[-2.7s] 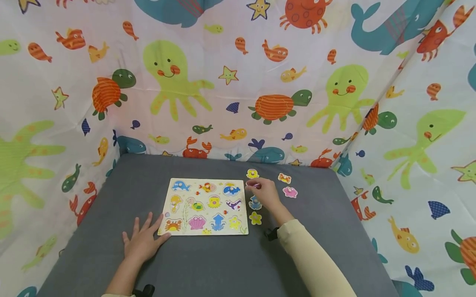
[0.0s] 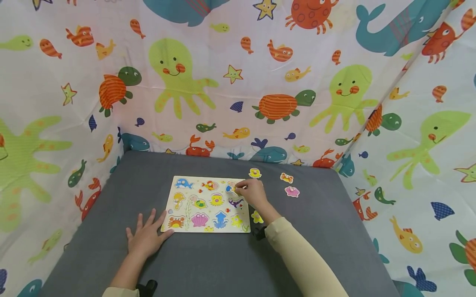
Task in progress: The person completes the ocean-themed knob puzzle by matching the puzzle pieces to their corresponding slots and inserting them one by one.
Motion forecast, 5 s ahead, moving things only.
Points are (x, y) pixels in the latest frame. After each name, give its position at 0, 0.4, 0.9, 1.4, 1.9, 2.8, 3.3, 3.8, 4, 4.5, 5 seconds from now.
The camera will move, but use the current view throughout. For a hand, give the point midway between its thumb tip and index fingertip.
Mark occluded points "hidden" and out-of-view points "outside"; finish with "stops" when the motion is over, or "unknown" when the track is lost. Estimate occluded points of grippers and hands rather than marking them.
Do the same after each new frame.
green and yellow turtle puzzle piece: (237, 190) (223, 190) (207, 194) (196, 198) (196, 200) stops
right hand: (237, 188) (224, 188) (210, 192) (199, 198) (198, 200) (211, 186) (236, 183) (251, 172) (252, 169) (254, 170) (256, 169)

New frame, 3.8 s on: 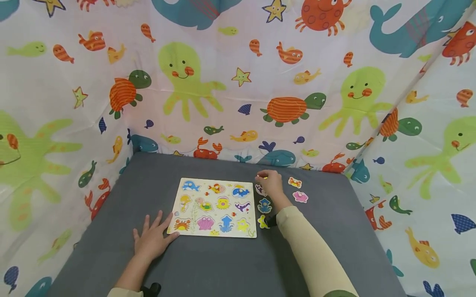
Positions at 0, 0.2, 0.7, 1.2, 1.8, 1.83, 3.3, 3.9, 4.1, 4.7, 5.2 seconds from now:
yellow shell puzzle piece: (263, 175) (263, 175) (260, 176) (260, 176) (260, 180) (260, 181) (232, 194) (222, 202) stops
right hand: (259, 175) (259, 172) (261, 174) (264, 173) (262, 177) (261, 177) (233, 191) (224, 198) (224, 199) (223, 200) (232, 193)

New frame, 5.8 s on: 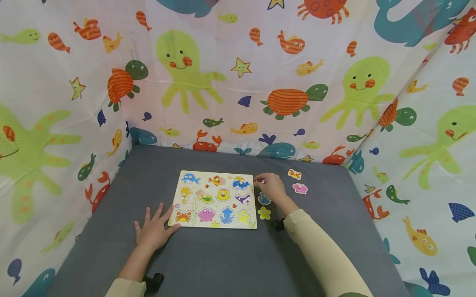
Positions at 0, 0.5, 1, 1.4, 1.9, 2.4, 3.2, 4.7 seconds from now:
purple fish puzzle piece: (263, 182) (262, 182) (261, 182) (261, 180) (256, 185) (245, 194) (242, 199) (243, 198)
right hand: (256, 181) (264, 180) (263, 181) (263, 180) (258, 186) (248, 194) (244, 199) (277, 176)

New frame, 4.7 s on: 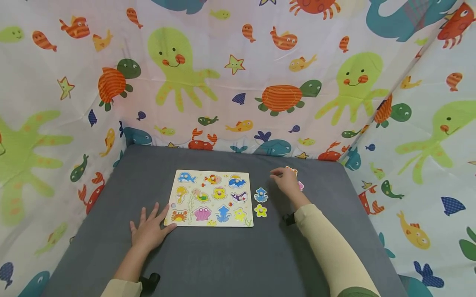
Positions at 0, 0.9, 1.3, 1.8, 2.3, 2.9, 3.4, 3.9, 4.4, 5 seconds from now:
orange crab puzzle piece: (292, 170) (289, 171) (287, 171) (281, 173) (272, 177) (258, 182) (241, 190) (213, 197) (189, 207) (177, 214)
right hand: (272, 173) (291, 169) (290, 171) (283, 172) (274, 175) (260, 181) (243, 190) (215, 197) (191, 207) (179, 212)

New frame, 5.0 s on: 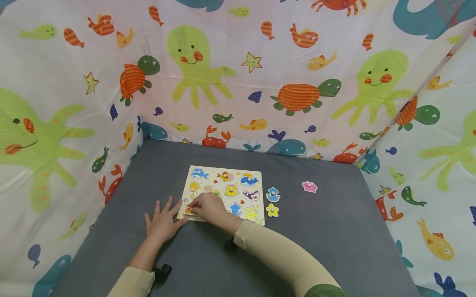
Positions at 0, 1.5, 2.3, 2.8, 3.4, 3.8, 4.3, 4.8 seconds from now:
pink octopus puzzle piece: (309, 186) (309, 186) (309, 186) (309, 186) (309, 186) (312, 186) (307, 185) (297, 181)
right hand: (192, 207) (200, 204) (248, 182) (283, 171) (308, 180) (309, 183) (304, 181) (293, 177)

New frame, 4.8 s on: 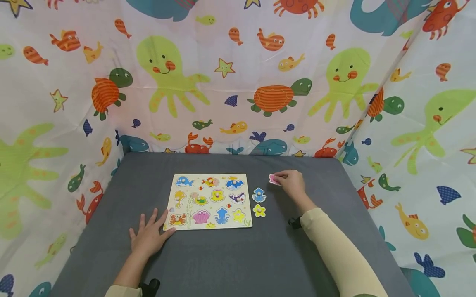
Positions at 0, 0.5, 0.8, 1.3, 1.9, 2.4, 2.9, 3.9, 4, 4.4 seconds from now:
pink octopus puzzle piece: (275, 179) (256, 181) (239, 186) (213, 198) (198, 216) stops
right hand: (275, 176) (257, 178) (240, 184) (214, 195) (198, 212) (198, 214) (200, 213) (257, 188) stops

